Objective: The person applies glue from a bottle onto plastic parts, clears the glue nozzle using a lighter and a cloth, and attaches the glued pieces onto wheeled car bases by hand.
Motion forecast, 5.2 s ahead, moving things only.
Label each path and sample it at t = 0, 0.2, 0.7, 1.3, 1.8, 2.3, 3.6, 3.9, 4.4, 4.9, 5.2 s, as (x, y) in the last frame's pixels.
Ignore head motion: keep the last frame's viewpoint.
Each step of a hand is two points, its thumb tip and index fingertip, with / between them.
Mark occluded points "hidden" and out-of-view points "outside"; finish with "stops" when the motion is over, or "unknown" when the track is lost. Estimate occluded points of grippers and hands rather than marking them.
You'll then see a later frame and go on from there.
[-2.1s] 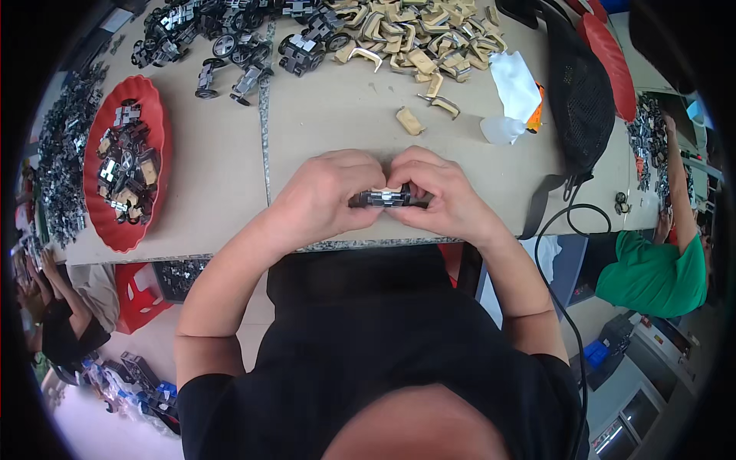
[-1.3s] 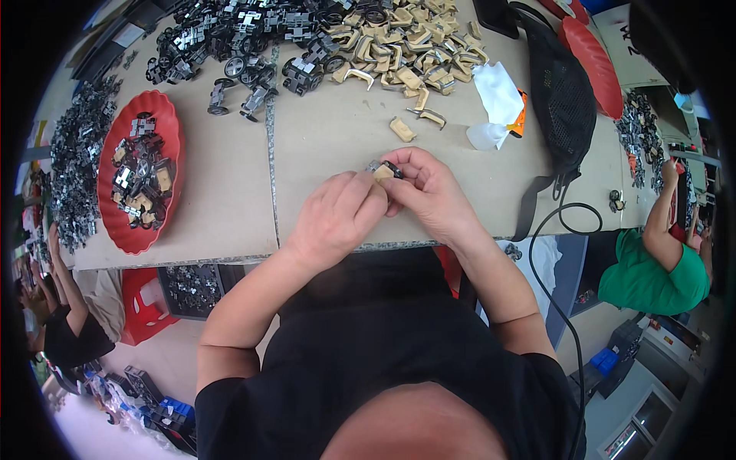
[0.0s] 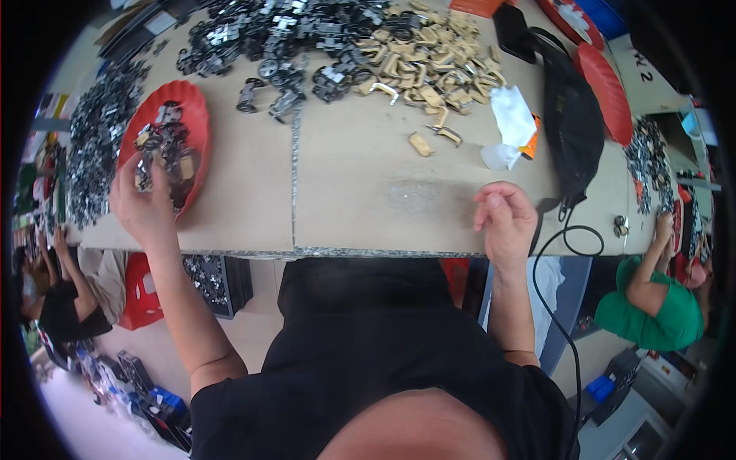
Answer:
tan U-shaped plastic piece: (420, 145) (420, 145) (408, 145) (383, 175) stops
white glue bottle with yellow nozzle: (499, 155) (499, 155) (502, 158) (477, 163) (452, 188) (451, 188) (447, 190) (447, 191) (449, 190) (460, 189) (463, 185)
left hand: (151, 166)/(139, 156) (310, 141)/(304, 114) (411, 155)/(412, 142) (364, 171)/(388, 165) (367, 172)/(390, 171) (370, 170)/(376, 178) (368, 169)/(387, 176) stops
right hand: (493, 199)/(485, 189) (534, 185)/(536, 179) (495, 165)/(509, 146) (501, 169)/(485, 149) (449, 196)/(461, 175) (444, 196)/(460, 175) (435, 199)/(456, 177) (433, 198)/(454, 178) (433, 199)/(456, 178) (456, 193)/(472, 175) (466, 189)/(471, 171)

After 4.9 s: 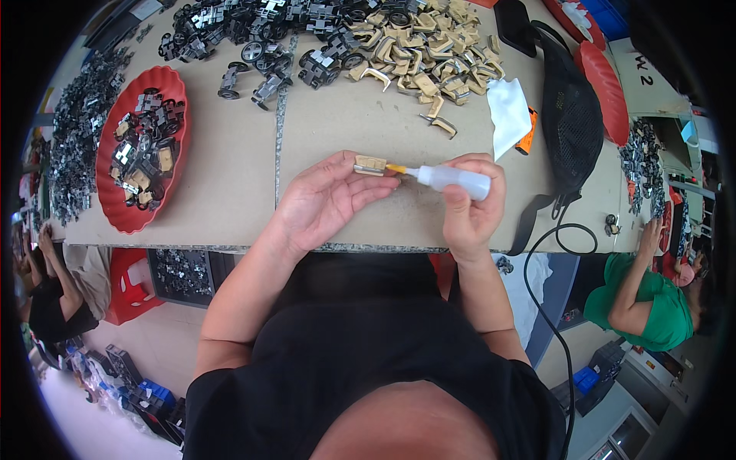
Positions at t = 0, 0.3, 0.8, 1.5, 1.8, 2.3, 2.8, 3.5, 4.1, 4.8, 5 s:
tan U-shaped plastic piece: (370, 164) (371, 164) (376, 167) (374, 167) (391, 172) (411, 205) (425, 193) (409, 177) (398, 166) (385, 174) (387, 174)
white glue bottle with yellow nozzle: (453, 181) (457, 176) (446, 177) (489, 148) (481, 153) stops
black wheeled car base: (270, 89) (270, 89) (270, 89) (270, 89) (270, 89) (270, 89) (270, 89) (303, 117) (314, 124) (372, 174) (375, 174)
left hand: (350, 156)/(376, 162) (351, 157)/(373, 160) (355, 160)/(369, 166) (353, 160)/(368, 163) (370, 158)/(387, 165) (399, 176)/(433, 181) (393, 160)/(410, 157) (300, 142)/(298, 100) (313, 150)/(328, 111) (364, 200)/(362, 157) (367, 201)/(367, 155)
right hand: (449, 184)/(465, 165) (459, 181)/(465, 162) (438, 182)/(455, 163) (480, 155)/(498, 141) (471, 159)/(491, 144) (430, 223)/(422, 176) (431, 210)/(426, 175) (421, 184)/(412, 160) (407, 180)/(400, 151) (394, 190)/(390, 161) (395, 188)/(391, 162)

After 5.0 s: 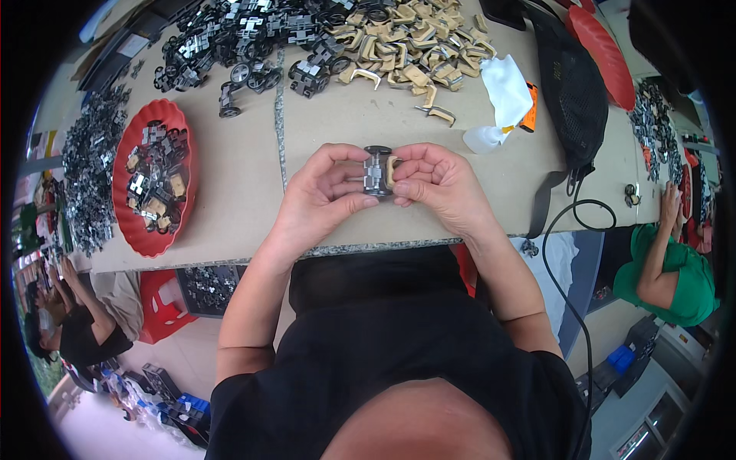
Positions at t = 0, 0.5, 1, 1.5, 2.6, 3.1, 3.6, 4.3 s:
tan U-shaped plastic piece: (391, 171) (393, 173) (387, 175) (384, 176) (379, 178) (371, 185) (374, 187) (371, 199)
black wheeled car base: (376, 174) (376, 176) (376, 177) hidden (369, 178) (365, 187) (373, 192) (371, 204)
right hand: (400, 184)/(394, 159) (403, 184)/(394, 162) (398, 184)/(391, 162) (394, 187)/(388, 165) (386, 186)/(384, 169) (383, 198)/(379, 172) (384, 210)/(378, 159) (388, 221)/(387, 195)

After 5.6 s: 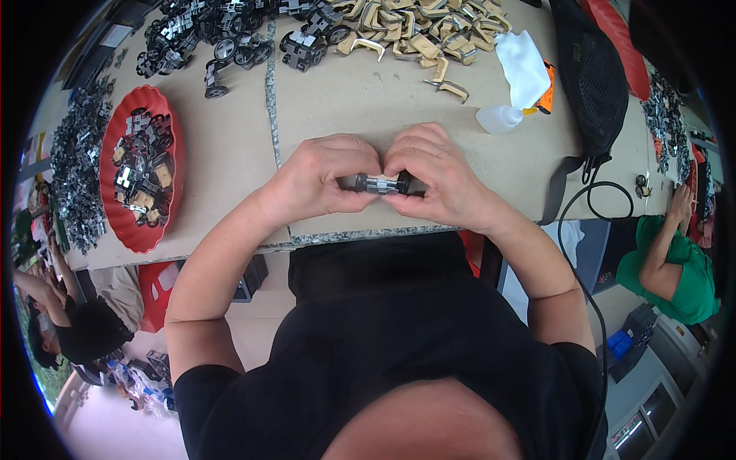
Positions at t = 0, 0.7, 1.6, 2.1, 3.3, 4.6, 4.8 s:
black wheeled car base: (382, 184) (383, 185) (393, 166) (391, 169) (363, 175) (358, 184) (351, 184)
left hand: (369, 191)/(375, 177) (369, 192)/(377, 177) (387, 175)/(383, 160) (383, 172)/(384, 159) (350, 180)/(368, 151) (333, 188)/(343, 177) (318, 184)/(325, 173)
right hand: (393, 199)/(398, 176) (396, 199)/(398, 176) (399, 174)/(395, 158) (401, 178)/(398, 157) (370, 192)/(378, 174) (365, 206)/(373, 180) (363, 204)/(373, 181)

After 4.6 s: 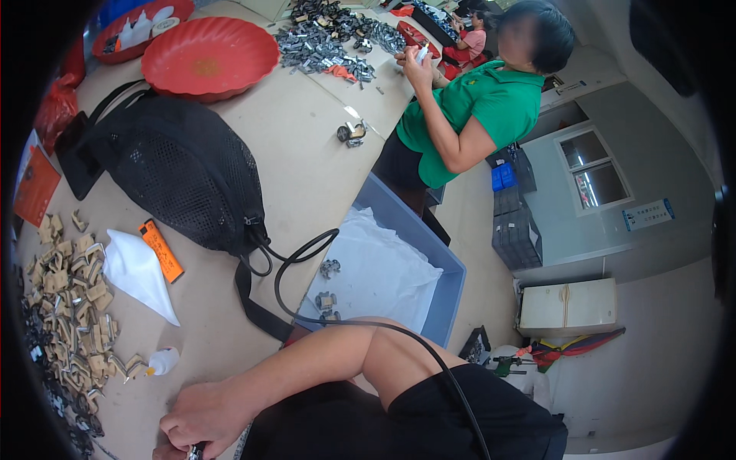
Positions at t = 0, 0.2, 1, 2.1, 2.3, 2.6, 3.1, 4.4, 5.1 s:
black wheeled car base: (197, 451) (196, 448) (196, 451) (196, 453) (195, 452) (191, 453) outside hidden hidden
tan U-shaped plastic piece: (136, 369) (136, 369) (136, 369) (136, 369) (136, 369) (136, 369) (136, 369) (141, 370) (152, 431)
left hand: outside/(189, 455) outside/(183, 451) outside/(185, 449) (199, 459)/(186, 452) (198, 457)/(188, 451) (197, 458)/(179, 448) outside/(171, 439) (144, 382)/(128, 362) (168, 425)/(149, 415)
right hand: outside/(196, 446) (212, 459)/(198, 444) (212, 457)/(199, 442) (211, 457)/(200, 441) (212, 456)/(198, 442) (208, 456)/(193, 443) (213, 459)/outside (201, 380)/(188, 352) (179, 364)/(155, 338)

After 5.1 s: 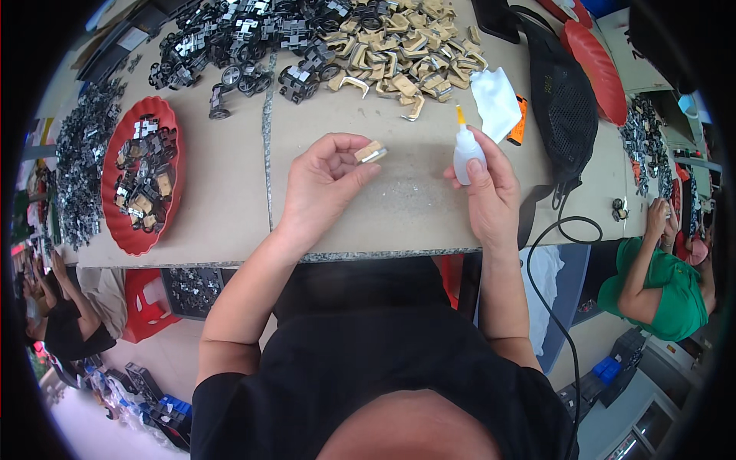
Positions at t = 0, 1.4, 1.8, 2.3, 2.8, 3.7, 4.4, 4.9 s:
white glue bottle with yellow nozzle: (468, 153) (440, 183) (437, 184) (437, 184) (435, 187) (437, 181) (441, 144) (424, 153)
tan U-shaped plastic piece: (370, 152) (380, 166) (381, 166) (380, 167) (378, 166) (375, 165) hidden hidden
right hand: (472, 163)/(471, 136) (429, 188)/(446, 172) (426, 189)/(445, 172) (423, 191)/(444, 172) (419, 192)/(443, 175) (428, 185)/(447, 169) (439, 152)/(439, 136) (459, 156)/(463, 147)

